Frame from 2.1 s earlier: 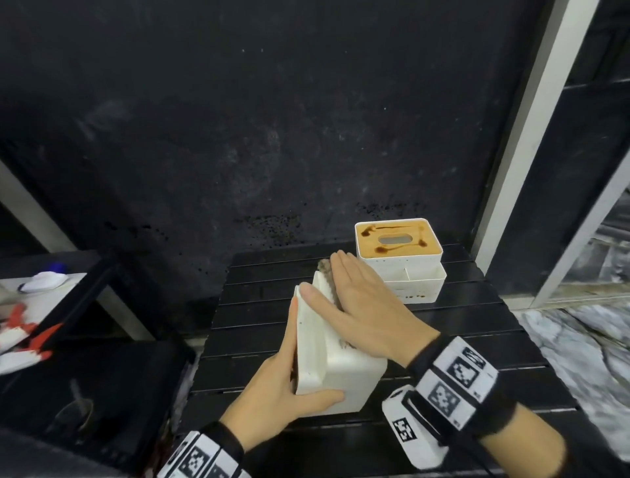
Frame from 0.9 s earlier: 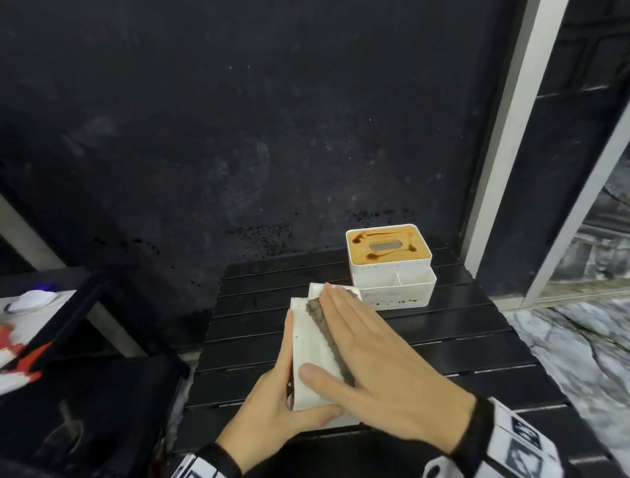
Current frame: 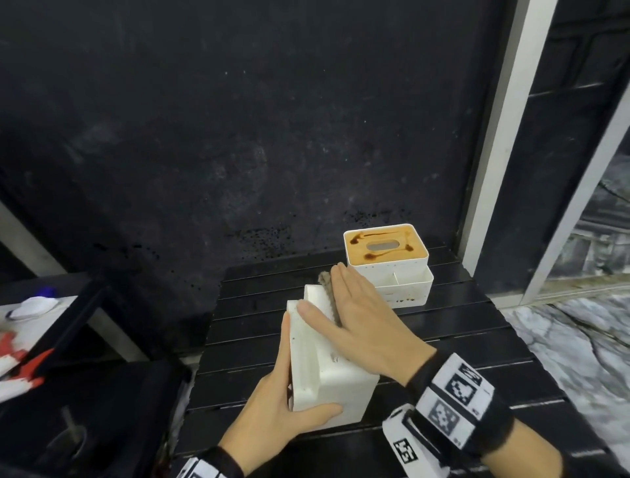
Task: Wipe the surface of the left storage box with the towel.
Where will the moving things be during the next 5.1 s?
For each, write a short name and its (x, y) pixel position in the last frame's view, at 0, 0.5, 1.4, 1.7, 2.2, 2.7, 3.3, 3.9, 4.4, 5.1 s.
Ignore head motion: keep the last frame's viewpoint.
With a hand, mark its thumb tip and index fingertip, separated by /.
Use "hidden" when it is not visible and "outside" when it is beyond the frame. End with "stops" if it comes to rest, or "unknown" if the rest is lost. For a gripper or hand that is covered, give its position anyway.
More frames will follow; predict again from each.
white storage box with clean wooden lid: (330, 360) (332, 360) (322, 353) (323, 366) (328, 361) (331, 361) (324, 365) (329, 373) (339, 372) (339, 370)
gray-brown towel: (331, 296) (322, 287) (329, 335) (314, 307) (313, 292) (321, 294) (324, 310) (326, 302) (328, 308) (377, 315)
left hand: (343, 402)/(281, 307) (344, 399)/(284, 305) (341, 398)/(283, 309) (340, 398)/(281, 310) (344, 398)/(286, 307) (347, 397)/(282, 308) (342, 398)/(276, 318) (319, 375)/(282, 326) (304, 319)/(304, 278) (318, 324)/(327, 288)
right hand: (302, 308)/(329, 264) (296, 307)/(320, 265) (301, 362)/(321, 287) (289, 329)/(310, 274) (288, 316)/(312, 268) (294, 301)/(313, 271) (303, 328)/(316, 278) (326, 320)/(317, 284) (347, 322)/(319, 295) (391, 330)/(362, 299)

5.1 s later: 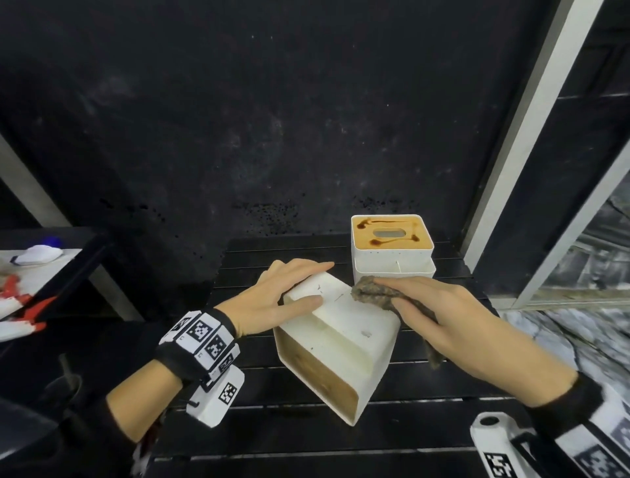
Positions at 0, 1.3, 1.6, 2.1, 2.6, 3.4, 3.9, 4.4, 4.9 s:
white storage box with clean wooden lid: (337, 345) (326, 332) stops
gray-brown towel: (382, 296) (359, 320) (355, 324) (347, 332) (348, 333) (347, 336) (348, 340) (354, 346) (351, 336)
left hand: (321, 299)/(333, 266) (313, 308)/(312, 273) (311, 308)/(312, 272) (313, 308)/(312, 271) (313, 309)/(313, 272) stops
right hand: (394, 310)/(368, 279) (348, 331)/(357, 301) (339, 347)/(348, 309) (344, 371)/(340, 305) (355, 362)/(340, 306) (328, 363)/(336, 303) (329, 379)/(340, 309) (338, 389)/(345, 313) (333, 373)/(341, 303)

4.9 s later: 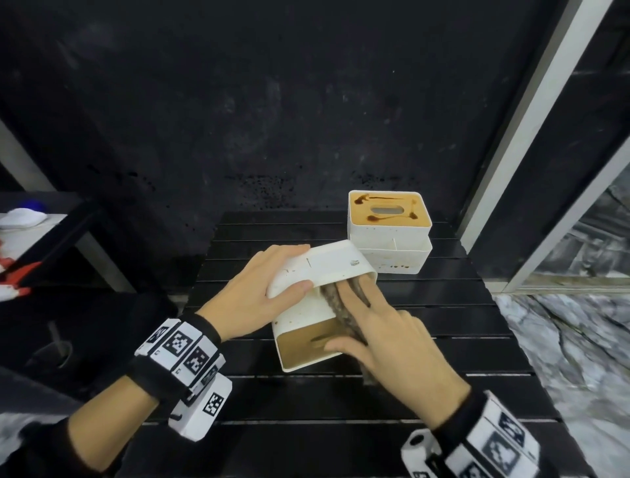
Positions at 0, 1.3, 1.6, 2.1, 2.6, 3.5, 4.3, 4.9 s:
gray-brown towel: (344, 309) (347, 330) (305, 348) (296, 334) (294, 332) (288, 336) (294, 347) (290, 333)
right hand: (324, 344)/(335, 276) (330, 368)/(339, 297) (297, 387)/(299, 317) (294, 386)/(299, 312) (294, 373)/(296, 301) (285, 369)/(287, 296) (296, 388)/(288, 312) (290, 370)/(289, 296)

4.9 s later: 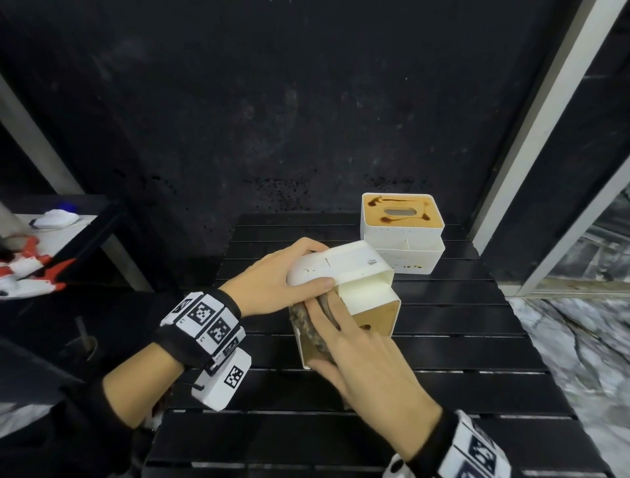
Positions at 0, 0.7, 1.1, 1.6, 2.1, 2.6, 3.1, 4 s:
white storage box with clean wooden lid: (345, 301) (345, 303) (346, 303) (347, 304) (346, 305) (345, 305) (324, 296) (306, 299)
gray-brown towel: (310, 326) (313, 326) (312, 326) (319, 337) (314, 327) (374, 346) (395, 341) (387, 378)
left hand: (332, 281)/(330, 252) (333, 282)/(330, 254) (334, 283)/(330, 253) (332, 283)/(329, 254) (332, 283)/(330, 254) (339, 284)/(329, 257) (324, 260)/(295, 254) (270, 274)/(263, 260)
right hand: (310, 361)/(309, 291) (311, 361)/(309, 290) (310, 364)/(309, 294) (319, 378)/(312, 307) (311, 360)/(309, 291) (381, 375)/(364, 310) (396, 351)/(391, 303) (314, 311)/(374, 289)

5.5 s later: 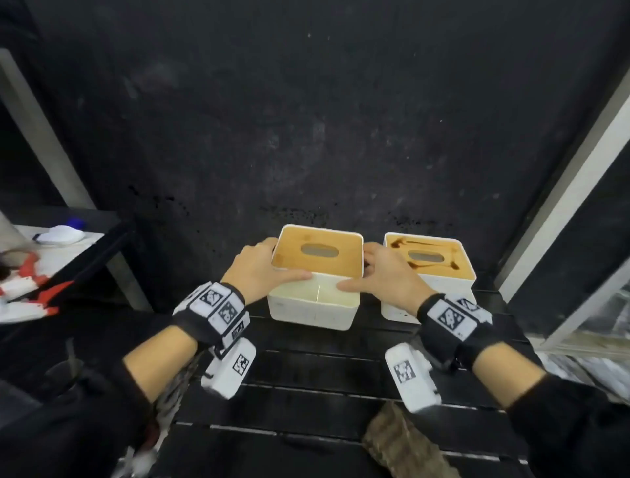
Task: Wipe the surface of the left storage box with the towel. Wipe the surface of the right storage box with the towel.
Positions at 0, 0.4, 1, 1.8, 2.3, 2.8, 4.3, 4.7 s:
white storage box with stained wooden lid: (429, 274) (429, 274) (429, 274) (429, 274) (424, 280) (419, 280) (305, 357) (304, 362)
left hand: (315, 274)/(287, 253) (310, 265)/(284, 245) (313, 268)/(286, 249) (317, 267)/(268, 238) (408, 273)/(387, 243) (424, 282)/(386, 251) (296, 378)/(256, 327) (295, 382)/(255, 328)
right hand: (336, 288)/(347, 259) (333, 276)/(342, 251) (336, 276)/(347, 248) (344, 271)/(367, 236) (448, 272)/(468, 244) (446, 283)/(460, 270) (324, 379)/(349, 338) (336, 380)/(348, 343)

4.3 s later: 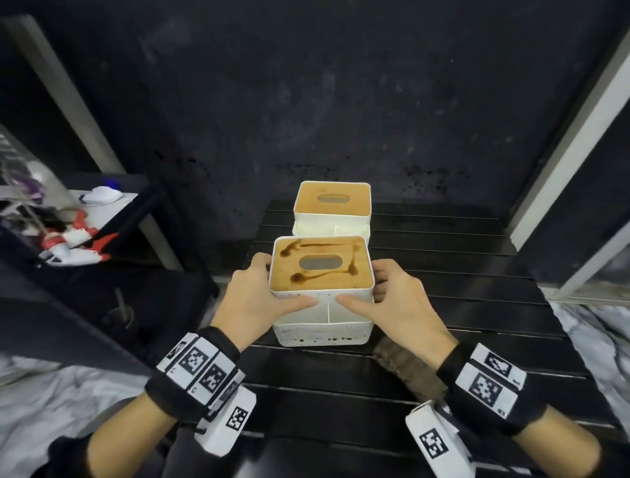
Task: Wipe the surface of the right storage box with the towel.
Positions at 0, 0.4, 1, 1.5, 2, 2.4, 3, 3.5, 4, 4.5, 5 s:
white storage box with stained wooden lid: (322, 290) (321, 294) (320, 294) (321, 294) (347, 316) (346, 315) stops
gray-brown towel: (408, 370) (408, 370) (406, 360) (431, 344) (378, 271) (387, 290) (388, 303) (386, 285) (365, 273) stops
left hand: (315, 300)/(278, 263) (314, 304)/(277, 265) (313, 311)/(282, 242) (313, 310)/(290, 235) (341, 335)/(316, 248) stops
right hand: (338, 297)/(360, 267) (349, 298)/(360, 272) (379, 371)/(405, 311) (427, 338)/(417, 295) (376, 279)/(369, 252) (380, 309)/(375, 270) (378, 321)/(371, 285) (379, 299)/(373, 263) (371, 282)/(368, 245) (366, 282)/(370, 245) (367, 281)/(376, 244)

